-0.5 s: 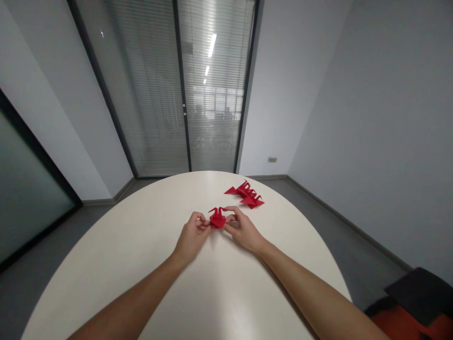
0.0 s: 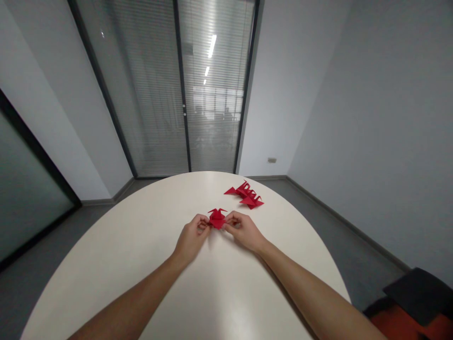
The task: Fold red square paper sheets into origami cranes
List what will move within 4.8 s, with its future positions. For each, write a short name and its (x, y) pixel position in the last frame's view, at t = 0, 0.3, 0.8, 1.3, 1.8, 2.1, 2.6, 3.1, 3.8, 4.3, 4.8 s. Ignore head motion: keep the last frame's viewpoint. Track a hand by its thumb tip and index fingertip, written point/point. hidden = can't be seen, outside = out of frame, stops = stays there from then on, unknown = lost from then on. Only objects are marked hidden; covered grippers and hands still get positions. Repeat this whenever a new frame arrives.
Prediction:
red origami paper (crane/sheet): (217, 219) (222, 214) (269, 193) (263, 203) (263, 212) (252, 214) (253, 208) (255, 206) stops
right hand: (223, 226)/(223, 224) (228, 219)/(229, 221) (268, 198)/(271, 204) (263, 208)/(268, 215) (262, 216)/(266, 222) (255, 221)/(258, 223) (254, 214)/(258, 219) (256, 212)/(261, 214) (216, 242)/(215, 221) unknown

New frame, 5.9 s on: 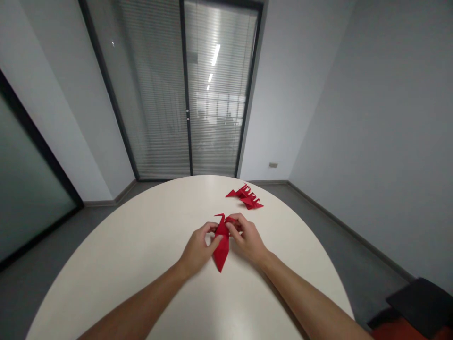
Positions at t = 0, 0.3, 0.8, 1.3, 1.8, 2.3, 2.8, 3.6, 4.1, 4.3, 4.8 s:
red origami paper (crane/sheet): (222, 242) (221, 241) (222, 242) (223, 248) (221, 238) (223, 233) (223, 231) (225, 226) (222, 222) (216, 220) (216, 219)
left hand: (221, 236)/(223, 229) (223, 236)/(224, 231) (226, 236)/(227, 242) (227, 239)/(232, 234) (223, 237)/(227, 225) (221, 230)/(225, 223) (220, 234)/(223, 224) (217, 228)/(214, 228) (215, 226)/(214, 230) (220, 229)/(219, 226) (221, 231)/(221, 223)
right hand: (227, 224)/(226, 223) (229, 225)/(227, 217) (228, 233)/(226, 223) (229, 232)/(227, 218) (227, 226)/(229, 217) (224, 227)/(228, 210) (223, 229)/(224, 223) (215, 245)/(223, 226) (217, 240)/(212, 231) (221, 232)/(218, 229) (221, 229)/(220, 227)

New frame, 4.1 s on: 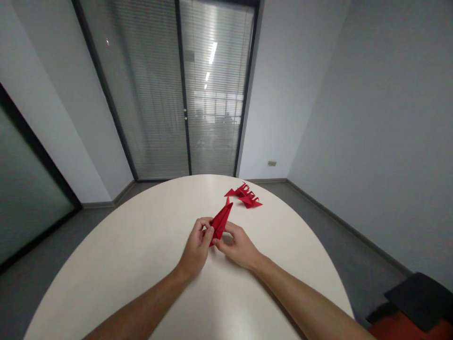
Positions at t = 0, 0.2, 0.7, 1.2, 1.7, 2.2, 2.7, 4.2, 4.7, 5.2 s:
red origami paper (crane/sheet): (219, 223) (213, 221) (213, 220) (217, 221) (217, 221) (223, 222) (222, 220) (212, 211) (213, 219) (213, 222)
left hand: (213, 227)/(212, 231) (217, 229)/(216, 226) (219, 232)/(219, 224) (214, 228)/(212, 225) (212, 226)/(213, 235) (218, 232)/(220, 241) (210, 225)/(213, 236) (206, 232)/(213, 237) (206, 233)/(211, 236) (212, 230)/(213, 225)
right hand: (214, 241)/(209, 232) (218, 232)/(216, 230) (219, 229)/(217, 228) (218, 230)/(218, 229) (226, 221)/(223, 232) (230, 216)/(230, 217) (233, 214)/(233, 216) (223, 230)/(221, 222) (229, 227)/(225, 230) (229, 231)/(226, 233)

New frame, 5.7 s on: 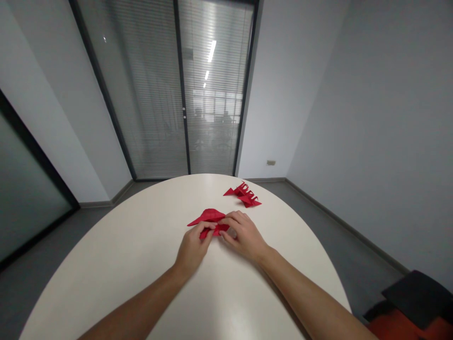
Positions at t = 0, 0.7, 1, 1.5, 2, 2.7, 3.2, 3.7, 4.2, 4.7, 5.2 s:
red origami paper (crane/sheet): (213, 220) (214, 223) (224, 220) (226, 216) (226, 225) (211, 230) (212, 235) (215, 239) (215, 230) (214, 230) (219, 236)
left hand: (212, 231)/(216, 228) (197, 217)/(207, 219) (214, 229)/(214, 216) (208, 222)/(208, 219) (209, 223)/(209, 223) (210, 230)/(203, 227) (207, 229)/(208, 230) (207, 230)/(208, 226) (206, 223)/(207, 220) (203, 221)/(204, 218) (199, 216)/(198, 211)
right hand: (222, 232)/(219, 225) (228, 226)/(225, 229) (235, 217)/(234, 218) (238, 213)/(240, 201) (237, 226)/(231, 221) (234, 242)/(218, 247) (219, 241)/(221, 228) (228, 235)/(223, 234) (224, 238)/(220, 223) (227, 226)/(225, 225) (234, 217)/(233, 216)

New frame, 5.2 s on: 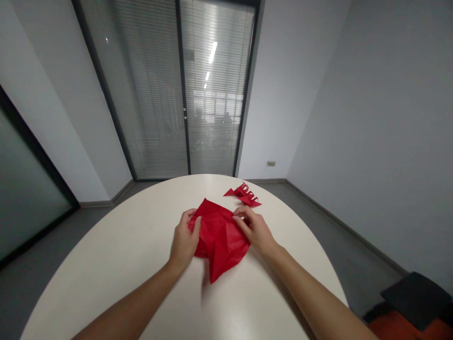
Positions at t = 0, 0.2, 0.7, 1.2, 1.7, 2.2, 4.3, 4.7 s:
red origami paper (crane/sheet): (219, 236) (219, 248) (215, 238) (215, 233) (220, 243) (219, 242) (146, 223) (146, 223)
red origami crane: (249, 202) (249, 202) (249, 202) (249, 202) (249, 202) (249, 202) (266, 204) (249, 220)
left hand: (199, 216)/(198, 211) (202, 218)/(203, 216) (195, 215)/(195, 213) (195, 212)/(193, 214) (198, 214)/(199, 219) (191, 212)/(190, 205) (255, 208)/(259, 203) (235, 219)/(237, 215)
right hand: (234, 217)/(233, 216) (232, 228)/(233, 212) (239, 219)/(241, 213) (235, 213)/(236, 213) (239, 209)/(236, 214) (236, 213)/(234, 215) unknown

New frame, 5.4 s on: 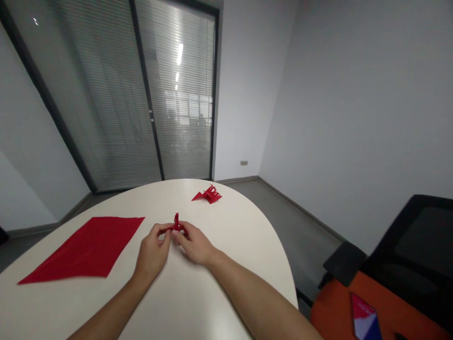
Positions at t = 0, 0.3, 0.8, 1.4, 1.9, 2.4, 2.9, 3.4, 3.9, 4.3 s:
red origami crane: (177, 225) (186, 219) (176, 220) (158, 217) (161, 216) (161, 217) (162, 217) (154, 221) (157, 221) (160, 220)
left hand: (172, 229)/(172, 228) (176, 226)/(175, 226) (180, 229)/(180, 218) (161, 221)/(162, 218) (159, 218)/(162, 220) (159, 217)/(159, 219) (166, 223)/(169, 219) (159, 219)/(159, 216) (165, 222)/(162, 216) (167, 226)/(164, 215)
right hand: (173, 231)/(171, 225) (185, 225)/(184, 217) (179, 230)/(184, 221) (166, 224)/(170, 218) (170, 217)/(171, 217) (173, 216)/(174, 219) (170, 221)/(172, 219) (171, 221)/(167, 216) (171, 227)/(168, 220) (175, 227)/(169, 219)

